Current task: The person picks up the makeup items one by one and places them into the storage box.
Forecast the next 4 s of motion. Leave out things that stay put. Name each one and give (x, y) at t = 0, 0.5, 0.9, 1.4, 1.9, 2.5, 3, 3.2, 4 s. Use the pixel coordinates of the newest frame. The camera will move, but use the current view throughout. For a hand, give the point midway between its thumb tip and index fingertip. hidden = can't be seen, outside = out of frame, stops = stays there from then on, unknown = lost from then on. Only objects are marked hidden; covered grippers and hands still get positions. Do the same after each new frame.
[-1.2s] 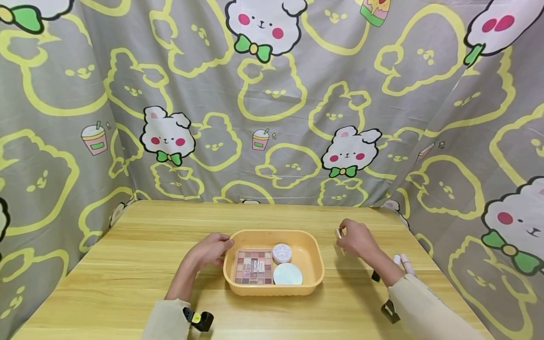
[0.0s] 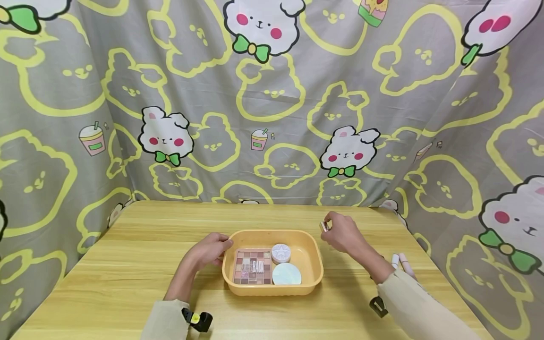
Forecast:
small rose-gold lipstick tube: (325, 227) (318, 226) (312, 228) (306, 231) (304, 235) (299, 241) (296, 246) (295, 247) (294, 251)
right hand: (327, 230) (320, 230) (314, 233) (309, 237) (305, 241) (303, 249) (302, 253) (303, 254) (299, 258)

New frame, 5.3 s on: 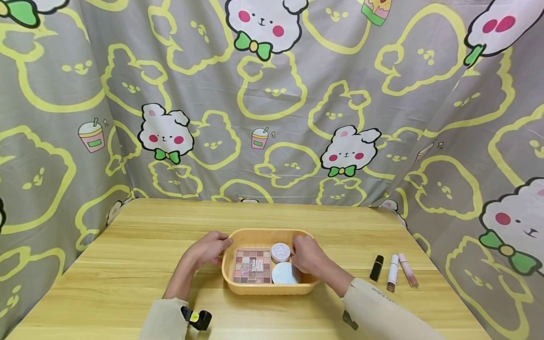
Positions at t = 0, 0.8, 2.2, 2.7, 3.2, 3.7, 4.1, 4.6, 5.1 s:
right hand: (296, 258) (295, 256) (297, 252) (300, 240) (311, 238) (323, 238) (335, 242) (351, 247) (365, 253)

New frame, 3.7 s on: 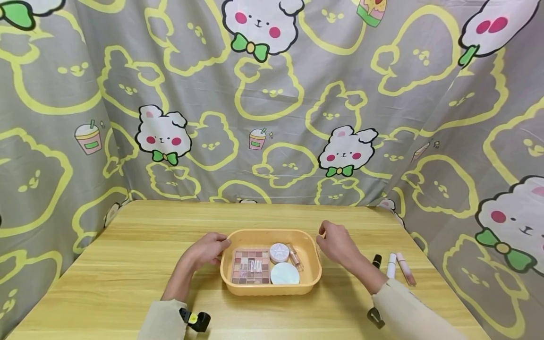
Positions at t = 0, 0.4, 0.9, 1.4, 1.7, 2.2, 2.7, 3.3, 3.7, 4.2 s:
right hand: (321, 238) (333, 242) (349, 247) (363, 252) (368, 254) (376, 257) (376, 264) stops

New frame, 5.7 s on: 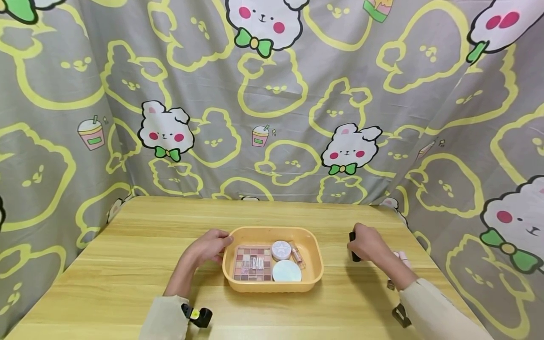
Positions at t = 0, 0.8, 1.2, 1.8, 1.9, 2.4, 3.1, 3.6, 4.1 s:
black makeup tube: (354, 247) (337, 241) (330, 240) (322, 241) (320, 241) (314, 243) (308, 250) (306, 258) (305, 265)
right hand: (356, 244) (336, 234) (329, 234) (318, 233) (316, 234) (310, 237) (304, 242) (300, 251) (301, 257)

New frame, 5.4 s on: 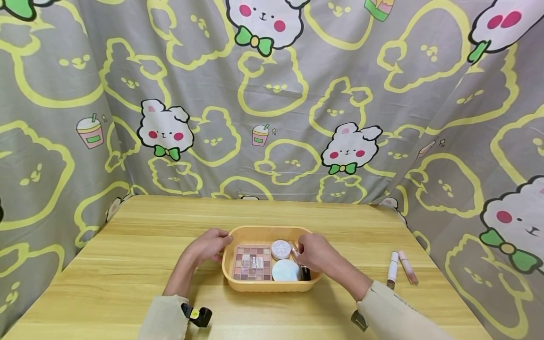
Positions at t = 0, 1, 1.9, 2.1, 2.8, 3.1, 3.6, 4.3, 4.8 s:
right hand: (304, 261) (304, 262) (302, 260) (299, 257) (304, 245) (311, 244) (327, 244) (350, 249) (373, 249)

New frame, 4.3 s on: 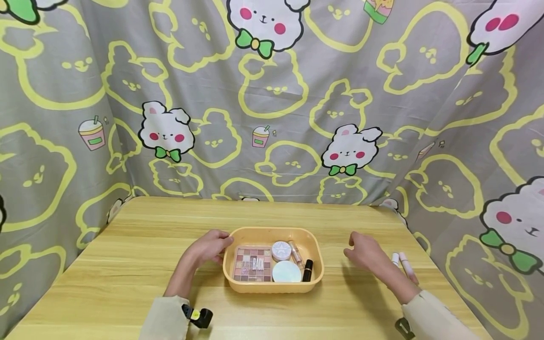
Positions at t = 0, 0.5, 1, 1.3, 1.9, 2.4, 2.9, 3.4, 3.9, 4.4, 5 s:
white makeup stick with brown end: (395, 260) (395, 260) (395, 260) (395, 260) (389, 273) (390, 271) (391, 271) (389, 271) (389, 270) (384, 266) (374, 258)
right hand: (351, 250) (373, 250) (391, 258) (395, 264) (395, 269) (396, 269) (395, 269) (395, 268) (395, 269) (390, 268) (378, 261)

